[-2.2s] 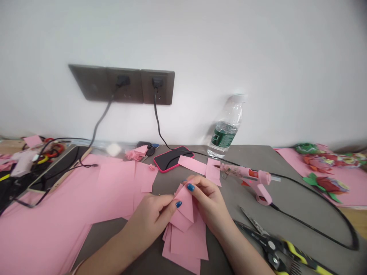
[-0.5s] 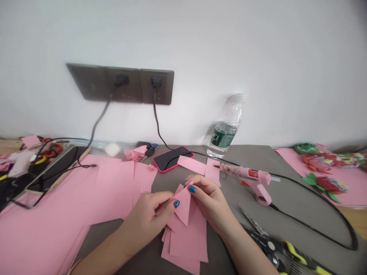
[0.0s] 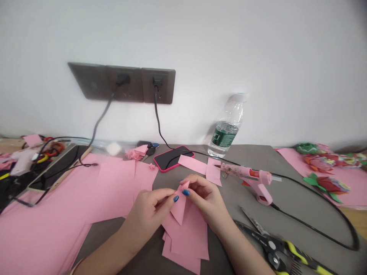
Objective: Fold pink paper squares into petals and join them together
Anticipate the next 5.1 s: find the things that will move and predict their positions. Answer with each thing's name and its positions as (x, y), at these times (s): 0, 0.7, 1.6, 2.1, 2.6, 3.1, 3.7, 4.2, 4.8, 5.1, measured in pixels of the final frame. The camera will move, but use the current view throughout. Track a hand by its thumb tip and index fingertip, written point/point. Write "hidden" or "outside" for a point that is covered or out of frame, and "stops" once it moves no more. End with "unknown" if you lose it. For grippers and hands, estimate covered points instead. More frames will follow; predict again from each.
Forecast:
folded pink paper square: (178, 207) (179, 209) (177, 208) (178, 213) (177, 215) (176, 215) (175, 213) (173, 219) (171, 229) (172, 231)
left hand: (174, 196)/(173, 211) (178, 197)/(179, 209) (170, 196)/(169, 213) (176, 194)/(167, 212) (174, 198)/(165, 216) (171, 202)/(176, 215) (176, 202)/(179, 205) (176, 196)/(177, 201) (179, 202)/(170, 211) (179, 204)/(170, 214)
right hand: (182, 188)/(182, 188) (181, 188)/(187, 197) (185, 184)/(182, 195) (193, 181)/(183, 184) (194, 191)/(192, 190) (193, 191)/(192, 192) (188, 189)/(189, 194) (183, 191)/(183, 197) (179, 201)/(182, 204) (179, 203)/(181, 202)

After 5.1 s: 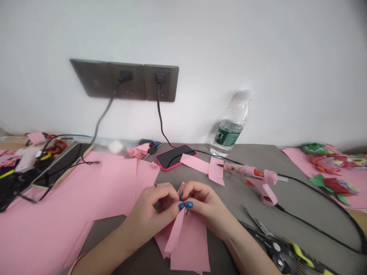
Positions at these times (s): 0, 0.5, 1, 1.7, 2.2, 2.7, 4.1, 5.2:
folded pink paper square: (174, 230) (176, 229) (179, 230) (180, 222) (180, 226) (182, 222) (184, 217) (185, 212)
left hand: (182, 203)/(172, 212) (179, 203)/(174, 212) (178, 204)/(177, 213) (176, 204)/(176, 212) (178, 205)/(177, 213) (178, 205)/(178, 214) (177, 199)/(160, 211) (180, 200)/(175, 213)
right hand: (181, 202)/(183, 201) (183, 199)/(184, 203) (184, 197)/(184, 203) (185, 194)/(180, 199) (184, 195)/(184, 202) (184, 189)/(187, 198) (187, 185)/(193, 196) (190, 186)/(198, 199)

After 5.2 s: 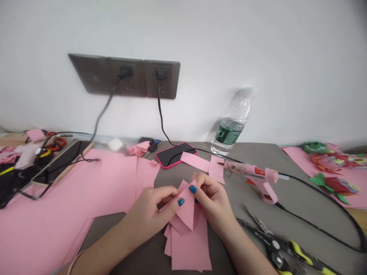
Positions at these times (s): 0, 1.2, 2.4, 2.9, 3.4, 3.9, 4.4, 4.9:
folded pink paper square: (185, 210) (174, 230) (172, 237) (175, 237) (174, 240) (175, 236) (179, 232) (179, 229)
left hand: (180, 198)/(175, 210) (177, 200)/(168, 215) (183, 201)/(179, 219) (182, 200)/(169, 216) (184, 205)/(170, 220) (182, 199)/(171, 217) (184, 201)/(171, 217) (184, 197)/(174, 210)
right hand: (190, 184)/(198, 197) (184, 192)/(182, 197) (185, 192)/(187, 203) (187, 189)/(187, 204) (183, 195)/(189, 208) (186, 191)/(186, 204) (190, 187)/(190, 206) (185, 192)/(188, 204)

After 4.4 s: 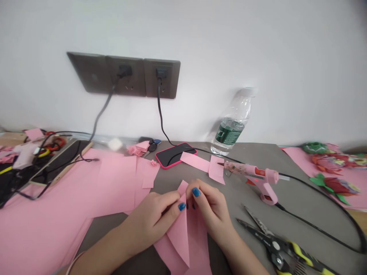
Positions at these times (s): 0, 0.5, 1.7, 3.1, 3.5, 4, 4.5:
folded pink paper square: (179, 233) (179, 230) (172, 228) (172, 222) (174, 223) (174, 229) (175, 229)
left hand: (184, 202)/(171, 218) (184, 198)/(174, 211) (183, 198)/(181, 205) (180, 197)/(177, 204) (179, 199)/(178, 209) stops
right hand: (190, 188)/(190, 207) (185, 192)/(188, 205) (187, 191)/(185, 200) (184, 190)/(181, 198) (186, 192)/(184, 202) (191, 185)/(189, 198) (187, 189)/(188, 203)

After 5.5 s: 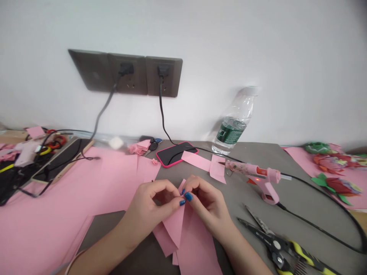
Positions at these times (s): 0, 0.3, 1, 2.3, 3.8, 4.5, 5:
folded pink paper square: (174, 225) (174, 225) (183, 218) (191, 205) (186, 221) (187, 217) (183, 218)
left hand: (183, 197)/(179, 205) (183, 197)/(180, 206) (182, 198)/(181, 208) (180, 194)/(173, 209) (186, 206)/(168, 218) (186, 205)/(162, 216) (188, 203)/(180, 217)
right hand: (187, 191)/(186, 200) (187, 191)/(187, 202) (193, 184)/(192, 196) (206, 178)/(205, 192) (196, 187)/(196, 202) (201, 186)/(200, 201) (197, 191)/(196, 205)

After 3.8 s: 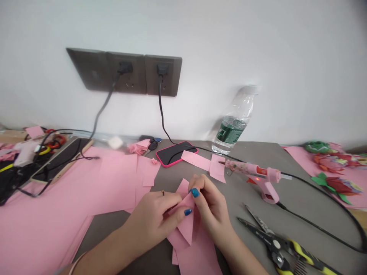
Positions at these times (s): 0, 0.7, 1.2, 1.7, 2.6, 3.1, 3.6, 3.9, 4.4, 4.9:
folded pink paper square: (186, 221) (187, 217) (183, 218) (186, 221) (193, 213) (193, 212) (190, 207) stops
left hand: (186, 206)/(168, 218) (186, 205)/(162, 215) (187, 202)/(180, 216) (182, 203)/(173, 222) (175, 205)/(166, 218) (174, 205)/(166, 219) (174, 201)/(168, 217) (173, 199)/(166, 216) (175, 199)/(167, 216) (175, 199)/(164, 214)
right hand: (196, 187)/(196, 202) (200, 185)/(200, 201) (197, 190)/(196, 205) (199, 189)/(198, 203) (207, 182)/(206, 196) (205, 180)/(204, 194) (192, 188)/(188, 206) (209, 177)/(201, 201) (200, 181)/(206, 210) (195, 185)/(177, 201)

